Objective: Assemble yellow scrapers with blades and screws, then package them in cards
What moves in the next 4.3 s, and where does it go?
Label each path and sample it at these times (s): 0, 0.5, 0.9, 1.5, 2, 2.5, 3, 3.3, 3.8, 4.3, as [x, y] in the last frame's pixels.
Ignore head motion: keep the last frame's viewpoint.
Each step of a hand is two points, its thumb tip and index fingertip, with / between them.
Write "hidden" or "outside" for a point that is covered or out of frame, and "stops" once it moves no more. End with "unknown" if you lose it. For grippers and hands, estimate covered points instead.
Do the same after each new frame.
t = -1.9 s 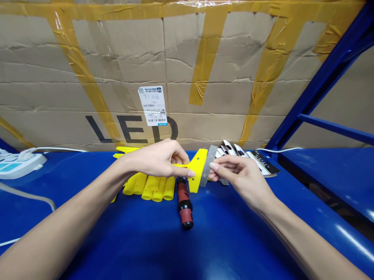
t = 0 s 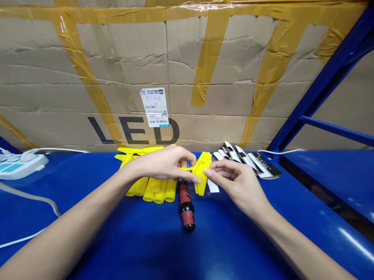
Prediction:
metal scraper blade: [213, 184] [217, 184] [215, 186] [211, 163] [207, 171] [210, 166] stops
left hand: [202, 183]/[182, 171] [203, 177]/[183, 173] [208, 179]/[182, 176] [201, 173]/[195, 172] [203, 174]/[197, 174] [204, 180]/[186, 179] [207, 184]/[189, 182] [209, 177]/[190, 177] [211, 173]/[190, 174] [212, 171]/[189, 174]
right hand: [201, 174]/[205, 170] [205, 172]/[207, 171] [201, 176]/[206, 174] [207, 171]/[213, 161] [203, 177]/[211, 167] [203, 174]/[204, 170] [204, 174]/[200, 166] [203, 174]/[205, 165] [205, 172]/[211, 153] [207, 169]/[209, 164]

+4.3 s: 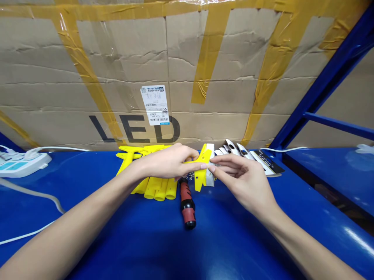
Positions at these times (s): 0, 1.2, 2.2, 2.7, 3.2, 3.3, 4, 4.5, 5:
yellow scraper handle: [192, 163] [191, 169] [184, 163] [156, 174] stops
metal scraper blade: [210, 164] [214, 173] [207, 172] [178, 166] [185, 170] [187, 170] [187, 176] [181, 168] [180, 168]
yellow clamp plate: [202, 166] [205, 171] [200, 167] [173, 165] [181, 168] [182, 168] [183, 171] [177, 166] [175, 166]
small metal nut: hidden hidden hidden hidden hidden hidden [186, 160] [179, 156] [177, 156]
left hand: [213, 168]/[190, 172] [206, 176]/[189, 177] [197, 168]/[177, 173] [171, 165]/[156, 169] [178, 169]/[162, 172] [179, 169]/[164, 172] [182, 170]/[165, 174] [174, 167]/[159, 172] [173, 167]/[155, 170]
right hand: [207, 166]/[209, 161] [202, 171]/[214, 168] [202, 163]/[206, 168] [202, 172]/[197, 175] [203, 175]/[200, 178] [203, 176]/[202, 179] [194, 161]/[199, 173] [195, 162]/[203, 165] [194, 177]/[196, 181]

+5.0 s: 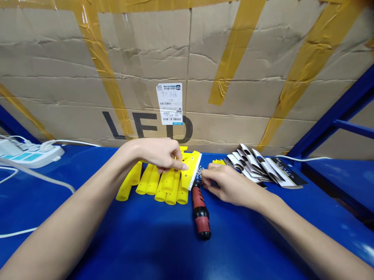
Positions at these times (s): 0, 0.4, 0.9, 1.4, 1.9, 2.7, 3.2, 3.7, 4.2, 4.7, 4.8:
yellow scraper handle: [169, 179] [168, 179] [168, 181] [168, 178] [168, 180] [199, 165] [159, 172] [160, 181] [159, 184] [158, 188] [159, 188]
metal scraper blade: [196, 172] [197, 172] [203, 164] [196, 167] [203, 170] [217, 173] [195, 139] [193, 148] [192, 151] [197, 153] [197, 153]
yellow clamp plate: [191, 170] [191, 170] [196, 166] [191, 165] [198, 168] [211, 170] hidden hidden hidden hidden hidden
small metal nut: [193, 159] [194, 160] [197, 158] [192, 154] [200, 156] hidden hidden hidden hidden hidden hidden
left hand: [188, 170]/[169, 172] [189, 172]/[170, 173] [191, 173]/[176, 177] [188, 168]/[172, 172] [197, 171]/[180, 174] [192, 181]/[215, 185] [185, 158]/[188, 145] [182, 162]/[182, 149] [181, 166]/[180, 153] [183, 170]/[184, 159] [183, 170]/[184, 159]
right hand: [208, 182]/[210, 187] [208, 181]/[211, 187] [202, 177]/[209, 188] [209, 171]/[216, 174] [199, 164]/[201, 165] [208, 170]/[212, 170] [219, 183]/[218, 184] [213, 183]/[214, 186] [210, 177]/[202, 180] [201, 172]/[200, 175] [199, 173]/[199, 175]

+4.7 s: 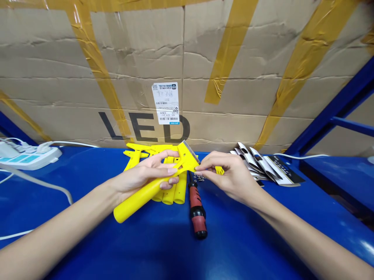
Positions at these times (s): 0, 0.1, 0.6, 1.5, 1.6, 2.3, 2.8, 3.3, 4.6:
yellow scraper handle: [154, 188] [154, 189] [153, 185] [154, 186] [155, 187] [156, 188] [160, 193] [159, 198] [159, 185]
small silver screw: [195, 169] [194, 171] [194, 164] [192, 164] [193, 164] [194, 165] hidden hidden [191, 159]
small silver screw: hidden hidden hidden [201, 172] [201, 167] [203, 158] [201, 158] [194, 159] [181, 149]
left hand: [179, 170]/[180, 158] [179, 170]/[180, 159] [178, 170]/[179, 158] [180, 166]/[179, 153] [180, 167]/[180, 154] [181, 169]/[181, 155] [187, 173]/[186, 159] [191, 175]/[189, 161] [179, 164]/[177, 150]
right hand: [197, 172]/[196, 175] [196, 173]/[196, 175] [196, 169]/[201, 153] [204, 177]/[204, 173] [201, 173]/[199, 167] [204, 158]/[202, 157] [200, 159]/[203, 156] [195, 161]/[195, 160] [199, 171]/[215, 174]

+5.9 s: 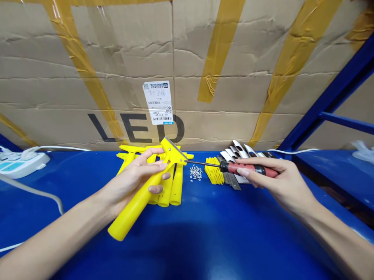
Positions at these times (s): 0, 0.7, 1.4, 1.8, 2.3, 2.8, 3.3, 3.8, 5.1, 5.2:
yellow scraper handle: [147, 192] [146, 194] [150, 203] [152, 211] [152, 206] [152, 210] [153, 211] [154, 215] [154, 210] [154, 210]
red and black screwdriver: [240, 168] [236, 173] [233, 169] [238, 166] [233, 172] [237, 168] [239, 167] [239, 167] [235, 166] [236, 168]
left hand: [169, 165]/[165, 151] [174, 165]/[167, 155] [179, 169]/[163, 157] [183, 172]/[165, 162] [180, 169]/[161, 158] [181, 170]/[164, 160] [181, 173]/[164, 163] [183, 173]/[165, 164] [181, 170]/[162, 160] [181, 170]/[163, 159]
right hand: [238, 169]/[234, 161] [237, 179]/[237, 167] [247, 163]/[242, 159] [248, 160]/[246, 162] [243, 166]/[239, 163] [252, 154]/[246, 163] [249, 163]/[244, 161] [254, 160]/[246, 156] [243, 168]/[240, 162] [247, 162]/[242, 163]

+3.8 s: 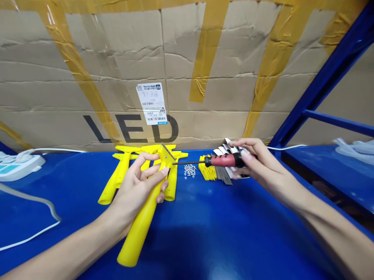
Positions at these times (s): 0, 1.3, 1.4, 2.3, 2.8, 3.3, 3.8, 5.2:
yellow scraper handle: [147, 207] [147, 202] [147, 203] [148, 212] [149, 217] [147, 214] [149, 212] [153, 213]
metal scraper blade: [169, 152] [166, 149] [166, 149] [173, 156] [179, 160] [175, 158] [171, 155] [172, 154]
red and black screwdriver: [225, 160] [221, 160] [222, 162] [236, 162] [235, 161] [233, 161] [228, 159] [232, 162]
left hand: [173, 168]/[158, 161] [172, 165]/[155, 157] [172, 165]/[156, 156] [177, 170]/[163, 163] [178, 172]/[167, 165] [177, 171]/[164, 164] stops
right hand: [238, 154]/[233, 151] [229, 162]/[227, 157] [233, 156]/[229, 158] [239, 155]/[242, 154] [239, 156]/[242, 153] [236, 162]/[243, 156] [242, 154]/[240, 150] [249, 148]/[240, 154]

